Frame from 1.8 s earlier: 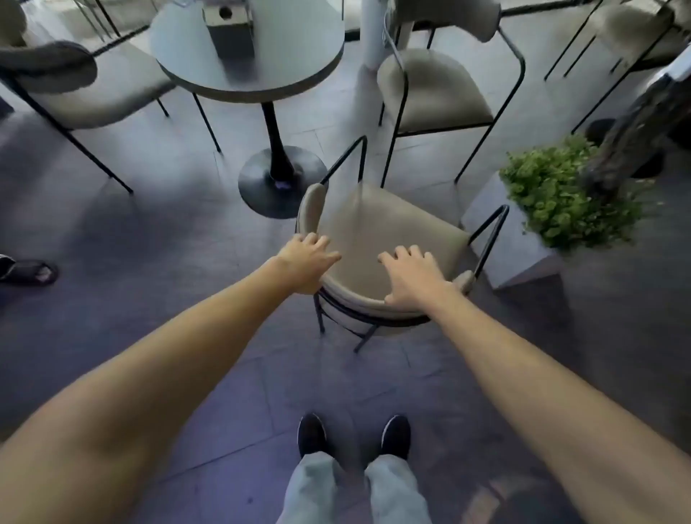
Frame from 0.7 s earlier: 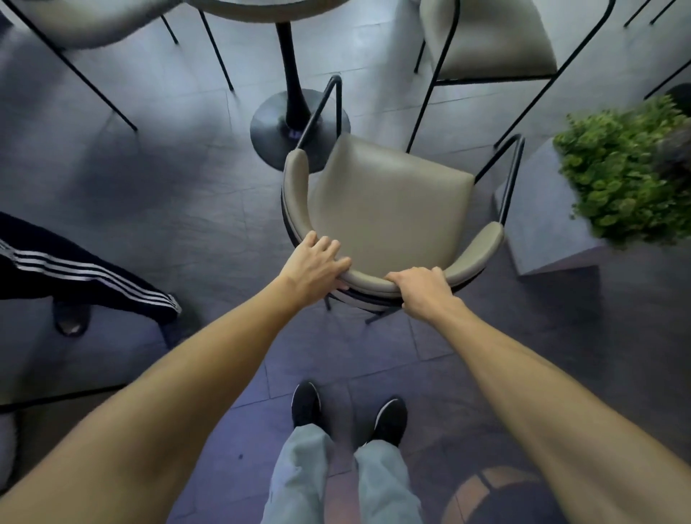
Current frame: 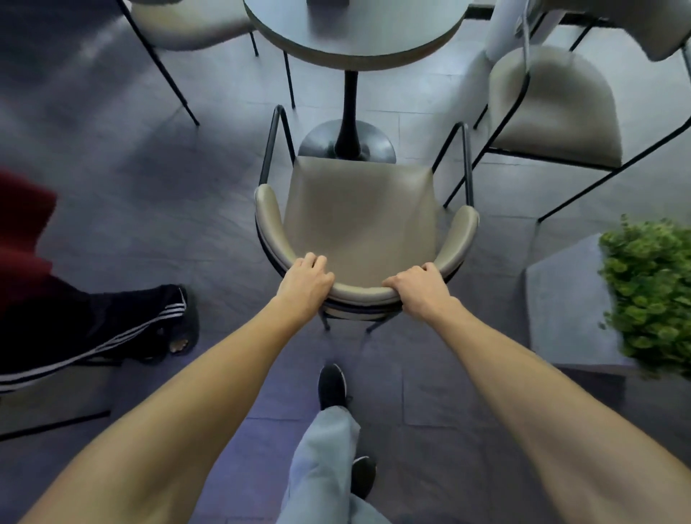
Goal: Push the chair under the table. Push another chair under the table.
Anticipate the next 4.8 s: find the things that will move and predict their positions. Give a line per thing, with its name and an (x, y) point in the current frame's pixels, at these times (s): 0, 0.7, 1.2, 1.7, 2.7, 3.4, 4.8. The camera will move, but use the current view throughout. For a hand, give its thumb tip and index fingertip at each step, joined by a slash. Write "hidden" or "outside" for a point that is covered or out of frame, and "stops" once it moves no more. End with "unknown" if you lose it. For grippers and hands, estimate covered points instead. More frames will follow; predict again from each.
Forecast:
beige armchair with black metal frame: (362, 221) (353, 163) (350, 160) (446, 110) stops
beige armchair with black metal frame: (556, 106) (556, 106) (556, 106) (556, 106) (556, 106) (556, 106) (546, 96)
left hand: (315, 284)/(319, 279) (314, 197)/(317, 197) (310, 187)/(314, 182) (373, 126)/(367, 109) outside outside outside
right hand: (405, 290)/(387, 288) (393, 200)/(377, 204) (389, 188)/(375, 192) (427, 133)/(418, 122) outside outside outside

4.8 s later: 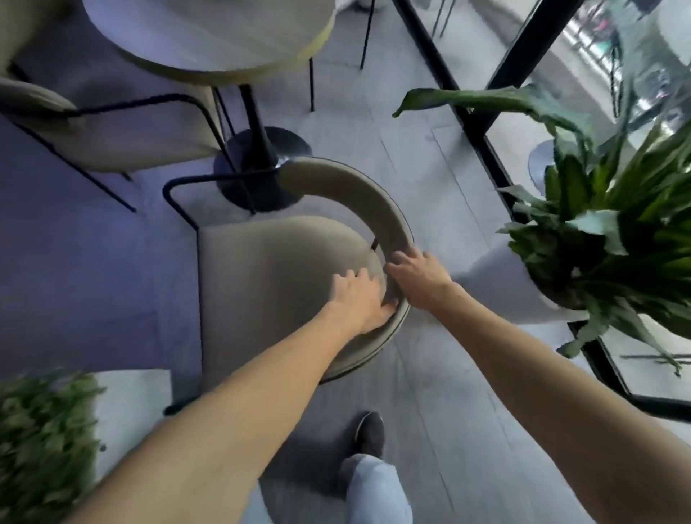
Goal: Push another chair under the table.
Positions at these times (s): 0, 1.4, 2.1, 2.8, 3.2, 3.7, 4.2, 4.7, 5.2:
beige armchair with black metal frame: (297, 281) (333, 250) (339, 241) (339, 232) (337, 207) (334, 178) (330, 162) (330, 156) (328, 153)
left hand: (395, 296)/(370, 280) (372, 335)/(386, 316) (337, 330)/(356, 310) (307, 312)/(327, 292) (319, 266)/(333, 254) (331, 221)/(342, 209) (335, 199)/(349, 186) (346, 188)/(356, 175) (378, 173)/(364, 168)
right hand: (404, 280)/(389, 266) (423, 314)/(419, 315) (414, 312)/(423, 299) (386, 300)/(391, 292) (389, 260)/(394, 252) (402, 207)/(400, 206) (407, 182)/(398, 177) (408, 165)/(398, 169) (409, 161)/(397, 159)

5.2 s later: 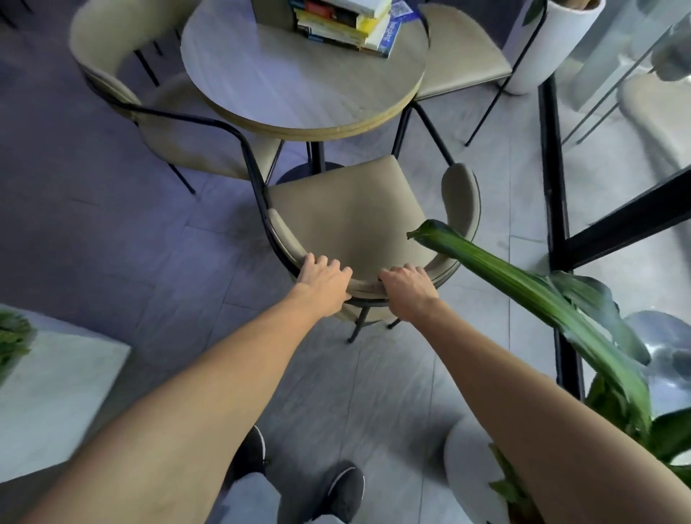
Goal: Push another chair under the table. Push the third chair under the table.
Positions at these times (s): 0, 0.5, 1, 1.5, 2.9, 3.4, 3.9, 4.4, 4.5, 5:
beige armchair with black metal frame: (356, 225) (401, 167) stops
beige armchair with black metal frame: (459, 52) (459, 52) (459, 52) (459, 52) (459, 52) (459, 52) (459, 52) (443, 39) (441, 37) (439, 26)
left hand: (347, 289)/(338, 274) (362, 132)/(360, 119) outside outside outside outside outside outside outside outside
right hand: (394, 291)/(385, 281) (435, 152)/(421, 130) (510, 12)/outside outside outside outside outside outside stops

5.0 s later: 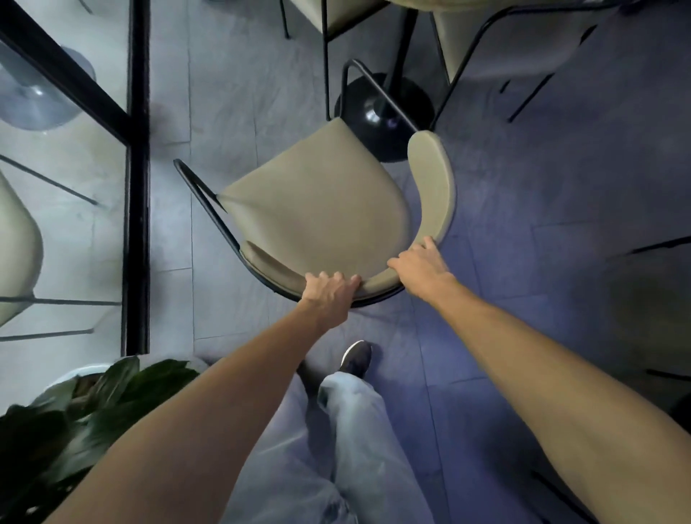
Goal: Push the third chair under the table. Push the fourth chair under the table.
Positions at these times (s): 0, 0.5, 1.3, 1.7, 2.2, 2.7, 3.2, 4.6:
beige armchair with black metal frame: (324, 213) (370, 208) (365, 151) (360, 118) (358, 109) (374, 120) stops
left hand: (341, 296)/(350, 284) (331, 277)/(346, 269) (283, 168)/(298, 165) (272, 114)/(290, 113) (275, 101)/(286, 100) (366, 100)/(371, 88) (597, 6)/outside outside
right hand: (408, 265)/(398, 268) (416, 287)/(403, 284) (402, 207)/(389, 200) (384, 165)/(374, 157) (379, 152)/(371, 144) (424, 113)/(424, 101) (631, 49)/(630, 22) outside

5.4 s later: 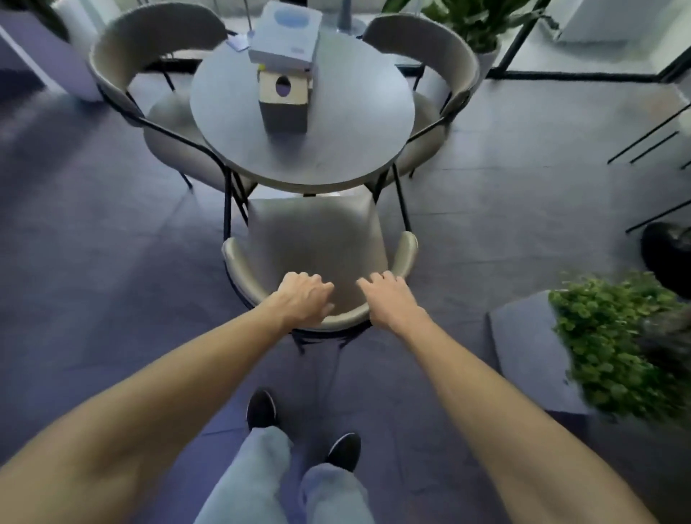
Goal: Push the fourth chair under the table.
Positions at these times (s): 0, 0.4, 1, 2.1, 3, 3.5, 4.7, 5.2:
beige armchair with black metal frame: (318, 251) (319, 263) (324, 280) (376, 252) stops
beige armchair with black metal frame: (430, 113) (430, 113) (430, 113) (430, 113) (430, 113) (430, 113) (430, 113) (395, 110)
left hand: (333, 303)/(323, 291) (282, 320)/(293, 313) (290, 342)/(301, 335) (393, 286)/(378, 263) (492, 105)/(479, 101) (474, 22)/(455, 25) (448, 10)/(440, 30) (471, 41)/(465, 58)
right hand: (378, 304)/(365, 285) (366, 314)/(357, 312) (373, 335)/(365, 336) (436, 300)/(423, 280) (514, 113)/(502, 101) (499, 14)/(483, 7) (450, 6)/(437, 18) (453, 27)/(445, 40)

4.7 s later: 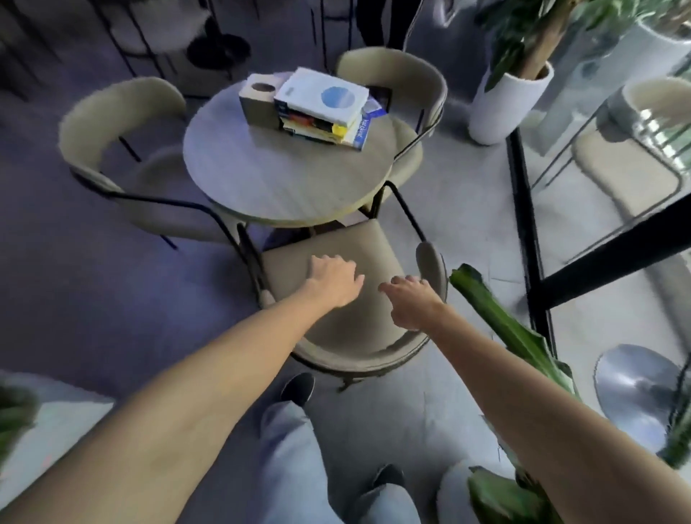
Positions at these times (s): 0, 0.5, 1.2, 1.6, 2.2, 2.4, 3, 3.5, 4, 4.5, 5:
beige armchair with black metal frame: (345, 297) (347, 295) (347, 302) (346, 310) stops
left hand: (359, 274)/(342, 268) (361, 363)/(343, 353) (349, 381)/(341, 372) (354, 399)/(346, 388) (362, 383)/(346, 377) (348, 329)/(332, 326) (392, 191)/(376, 192) (465, 129)/(450, 133) (459, 56)/(446, 59) (422, 38)/(411, 47) (402, 39)/(391, 49)
right hand: (397, 308)/(383, 288) (414, 360)/(396, 345) (413, 362)/(397, 363) (420, 378)/(404, 380) (405, 376)/(392, 349) (397, 320)/(383, 301) (426, 199)/(409, 190) (499, 131)/(480, 121) (475, 63)/(458, 58) (432, 24)/(416, 28) (402, 27)/(391, 33)

